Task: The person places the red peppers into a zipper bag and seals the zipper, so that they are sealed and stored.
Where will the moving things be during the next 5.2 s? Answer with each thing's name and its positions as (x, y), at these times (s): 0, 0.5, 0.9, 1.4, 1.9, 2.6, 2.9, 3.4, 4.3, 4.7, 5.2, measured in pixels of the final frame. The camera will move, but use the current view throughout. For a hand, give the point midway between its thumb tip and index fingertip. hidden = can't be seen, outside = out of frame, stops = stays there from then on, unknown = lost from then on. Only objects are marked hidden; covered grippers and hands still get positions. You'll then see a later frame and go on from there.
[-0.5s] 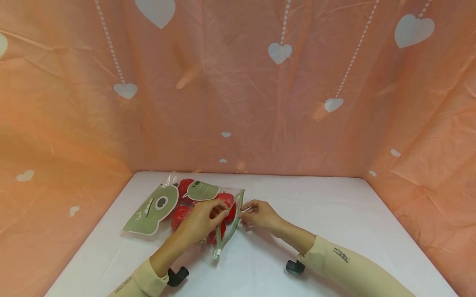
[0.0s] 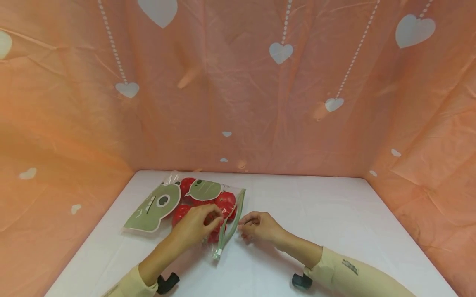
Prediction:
left hand: (219, 220) (214, 234) (211, 245) (212, 250) (211, 254) stops
right hand: (236, 228) (232, 239) (226, 247) (220, 252) (218, 254) (217, 250) (216, 248) (215, 248) (221, 237) (226, 229) (231, 218)

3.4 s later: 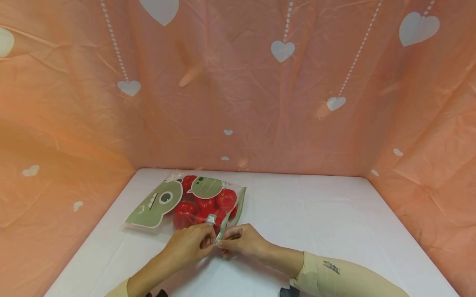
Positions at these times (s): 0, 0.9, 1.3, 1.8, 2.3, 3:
right hand: (215, 246) (222, 235) (227, 227) (231, 216) (233, 210) (237, 199)

